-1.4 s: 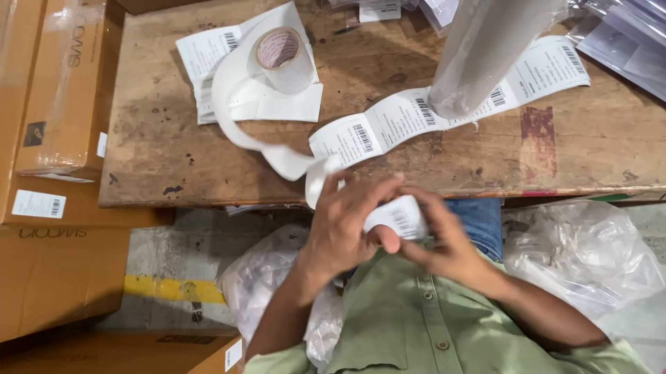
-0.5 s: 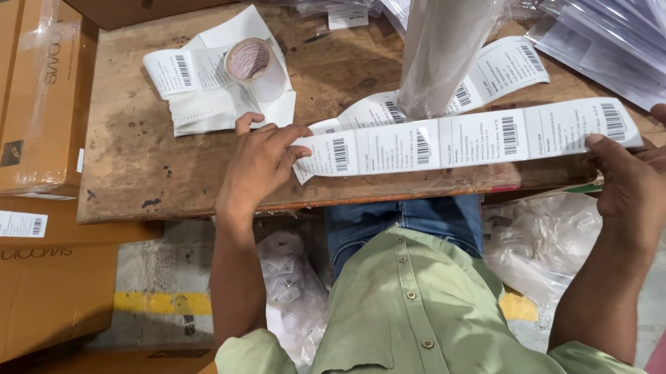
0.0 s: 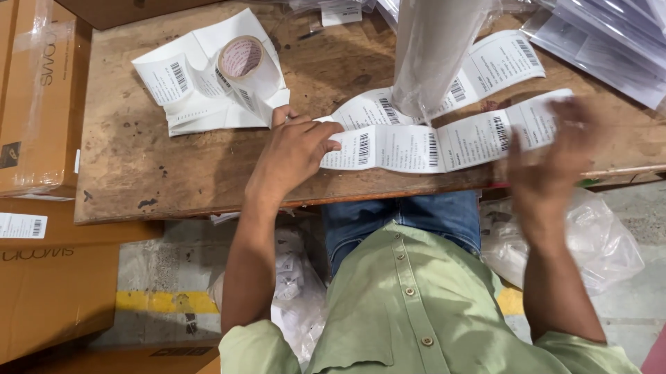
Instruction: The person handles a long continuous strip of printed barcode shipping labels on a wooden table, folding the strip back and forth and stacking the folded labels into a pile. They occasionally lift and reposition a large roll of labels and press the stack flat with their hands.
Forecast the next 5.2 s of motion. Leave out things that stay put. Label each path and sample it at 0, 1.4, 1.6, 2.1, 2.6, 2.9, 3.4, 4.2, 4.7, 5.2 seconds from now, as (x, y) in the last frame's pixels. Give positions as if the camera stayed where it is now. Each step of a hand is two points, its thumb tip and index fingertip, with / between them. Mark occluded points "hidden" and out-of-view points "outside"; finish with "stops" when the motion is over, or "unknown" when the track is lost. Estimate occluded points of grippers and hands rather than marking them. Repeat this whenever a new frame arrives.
large roll of clear plastic film: (435, 54) (435, 54) (435, 54) (435, 54) (435, 54) (435, 54) (435, 54) (435, 54) (435, 54) (523, 16)
long continuous barcode label strip: (401, 149) (360, 155) (365, 154) (363, 162) (362, 165) (360, 167) (359, 173) (278, 177) (241, 150) (229, 155)
stack of short barcode label strips: (387, 108) (387, 108) (387, 108) (387, 108) (387, 108) (387, 108) (387, 108) (387, 108) (399, 134) (393, 115)
left hand: (328, 144)/(339, 131) (359, 150)/(354, 154) (353, 152)/(351, 158) (359, 154)/(349, 163) (363, 157)/(347, 167) (357, 160)/(347, 168) (359, 163)/(347, 167) (307, 169)/(299, 139) (304, 159)/(291, 165) (291, 155)/(287, 163)
right hand: (511, 124)/(546, 101) (369, 155)/(370, 148) (377, 156)/(372, 150) (370, 158)/(370, 156) (371, 160)/(369, 159) (369, 163)/(365, 162) (371, 164)/(374, 160) (346, 166)/(335, 152) (435, 88)/(572, 30) (500, 37)/outside

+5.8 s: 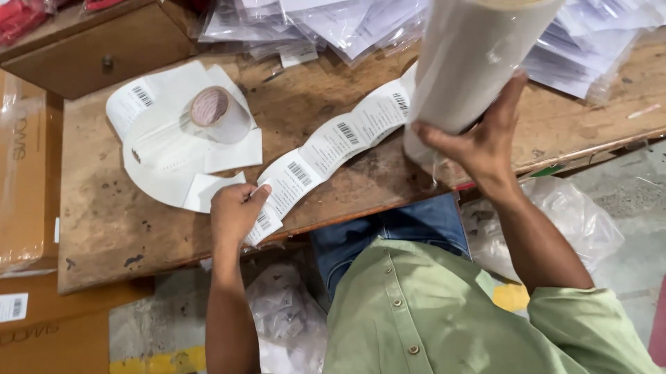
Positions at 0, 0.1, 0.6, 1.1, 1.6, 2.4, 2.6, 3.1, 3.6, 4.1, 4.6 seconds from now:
large roll of clear plastic film: (470, 68) (494, 50) (471, 53) (406, 58) (402, 64) stops
long continuous barcode label strip: (206, 193) (206, 192) (207, 190) (199, 196) (268, 198) (377, 155) (383, 151) (346, 188) (347, 192) (354, 186) (272, 206)
left hand: (267, 187)/(264, 194) (269, 188)/(264, 199) (273, 188)/(266, 196) (259, 184)/(251, 189) (364, 216)/(358, 188) (260, 160)/(256, 152) (276, 158)/(272, 149) (335, 176)/(341, 168) (358, 172)/(347, 169) (356, 171)/(349, 177) (363, 173)/(356, 173)
right hand: (419, 132)/(491, 64) (437, 110)/(521, 49) (416, 111)/(505, 36) (376, 89)/(435, 25) (358, 282)/(350, 192) (568, 175)/(578, 149) (563, 153)/(567, 145) (373, 182)/(367, 151) (358, 172)/(358, 166) (364, 169)/(362, 164) (365, 169)/(369, 165)

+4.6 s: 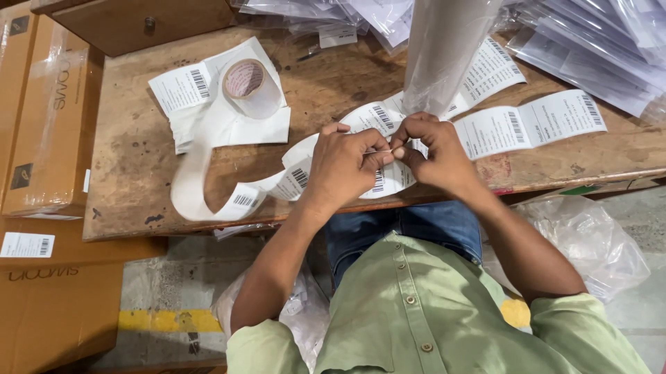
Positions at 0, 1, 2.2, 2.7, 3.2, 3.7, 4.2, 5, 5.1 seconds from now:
large roll of clear plastic film: (447, 54) (447, 54) (499, 91) (534, 28) (462, 14) (448, 62) stops
long continuous barcode label strip: (297, 179) (215, 227) (204, 228) (198, 228) (201, 232) (235, 241) (374, 221) (403, 165) (407, 160)
stack of short barcode label strips: (393, 112) (374, 116) (377, 130) (383, 119) (386, 115) (398, 114) stops
left hand: (392, 155)/(385, 154) (298, 170)/(297, 170) (292, 164)/(294, 168) (293, 167)/(292, 176) (296, 167)/(294, 176) (330, 194)/(311, 172) (361, 245)/(365, 190) (300, 187)/(298, 172) (299, 182)/(298, 169)
right hand: (394, 152)/(399, 148) (370, 132)/(397, 96) (440, 161)/(511, 76) (471, 81)/(576, 14) (421, 61)/outside (370, 243)/(386, 153) (462, 239)/(482, 176) (603, 135)/(660, 106) (606, 130)/(665, 105)

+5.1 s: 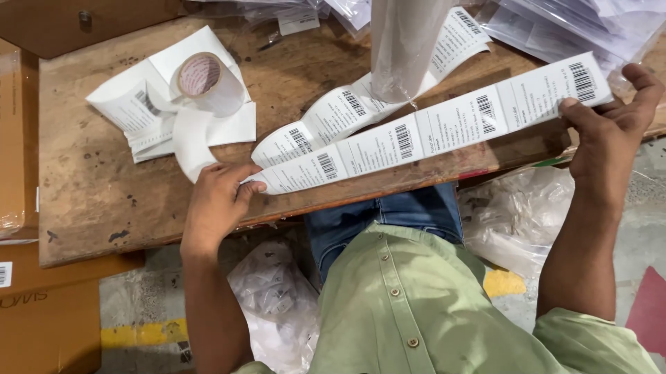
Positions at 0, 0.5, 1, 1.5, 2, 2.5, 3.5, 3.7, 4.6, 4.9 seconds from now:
large roll of clear plastic film: (406, 47) (406, 47) (406, 47) (406, 47) (406, 47) (406, 47) (406, 47) (406, 47) (431, 16) (425, 6)
long continuous barcode label strip: (375, 149) (354, 155) (327, 190) (333, 183) (256, 164) (247, 165) (191, 205) (192, 228) (181, 227) (184, 225)
left hand: (264, 184)/(261, 170) (276, 170)/(273, 165) (316, 178)/(316, 171) (327, 170)/(324, 161) (331, 163)/(330, 165) (331, 163)/(330, 167) (276, 173)/(267, 141) (290, 174)/(275, 180) (260, 155)/(267, 163) (263, 163)/(269, 167)
right hand: (572, 97)/(628, 65) (565, 107)/(640, 67) (330, 184)/(320, 166) (342, 166)/(335, 162) (344, 161)/(342, 157) (346, 161)/(344, 157) (336, 156)/(332, 141) (304, 169)/(282, 149) (426, 27)/outside (392, 59)/outside

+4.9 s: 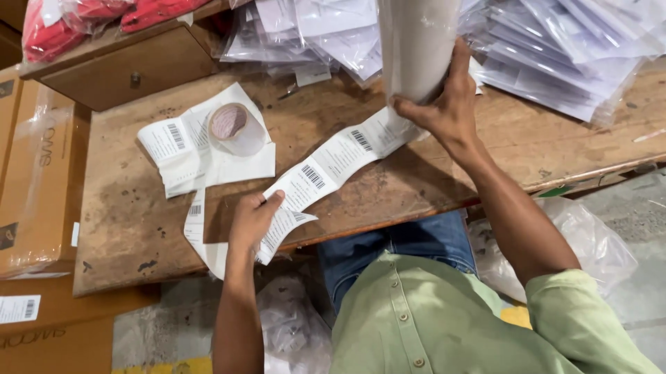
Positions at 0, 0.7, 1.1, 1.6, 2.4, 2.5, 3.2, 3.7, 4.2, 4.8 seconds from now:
large roll of clear plastic film: (419, 57) (411, 88) stops
long continuous barcode label strip: (206, 251) (188, 259) (253, 276) (340, 221) (318, 192) (318, 192) (299, 206) (298, 213) (217, 261) (220, 264)
left hand: (280, 193)/(285, 197) (275, 207)/(267, 197) (356, 241)/(349, 202) (302, 256)/(302, 226) (286, 206)/(284, 189) (286, 207)/(284, 189) (300, 200)/(298, 184) (305, 193)/(307, 186) (323, 195)/(315, 188) (321, 184)/(318, 188)
right hand: (394, 99)/(444, 35) (373, 200)/(409, 119) (388, 247)/(378, 189) (491, 137)/(519, 90) (530, 110)/(552, 70) (524, 110)/(546, 72) (337, 174)/(333, 165) (323, 189)/(318, 179) (320, 188)/(318, 183) (328, 180)/(327, 176)

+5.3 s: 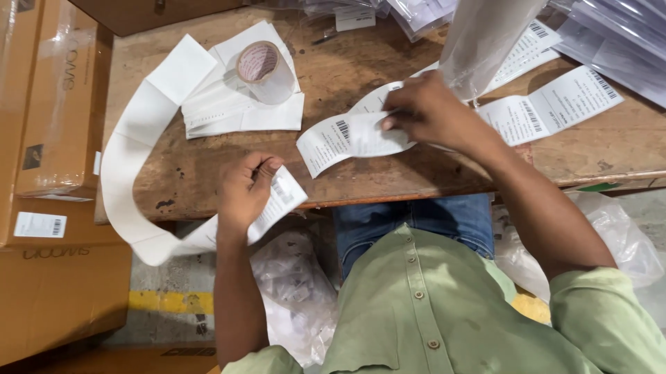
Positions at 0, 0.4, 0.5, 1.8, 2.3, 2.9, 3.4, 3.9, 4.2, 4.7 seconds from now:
large roll of clear plastic film: (487, 45) (487, 45) (487, 45) (485, 14) (483, 14) (455, 53) stops
roll of clear tape: (264, 72) (264, 72) (264, 72) (264, 72) (264, 72) (259, 71) (246, 54) (241, 57) (245, 59) (216, 54)
long continuous barcode label strip: (182, 245) (187, 222) (180, 221) (229, 242) (259, 230) (266, 210) (265, 201) (276, 208) (272, 206) (265, 204)
stack of short barcode label strips: (406, 91) (405, 104) (401, 105) (405, 102) (414, 104) (417, 90) stops
left hand: (281, 162)/(280, 160) (318, 148)/(314, 146) (312, 146)/(311, 145) (320, 155)/(315, 145) (330, 154)/(325, 142) (329, 140)/(325, 132) (320, 132)/(318, 126) (322, 135)/(320, 131) (317, 135)/(316, 131) (315, 136)/(315, 139)
right hand: (384, 127)/(387, 118) (379, 114)/(415, 78) (416, 91)/(522, 57) (454, 33)/outside (472, 49)/outside (274, 100)/(257, 53) (255, 83)/(258, 64) (259, 104)/(241, 39) (266, 106)/(250, 40) (242, 91)/(223, 19)

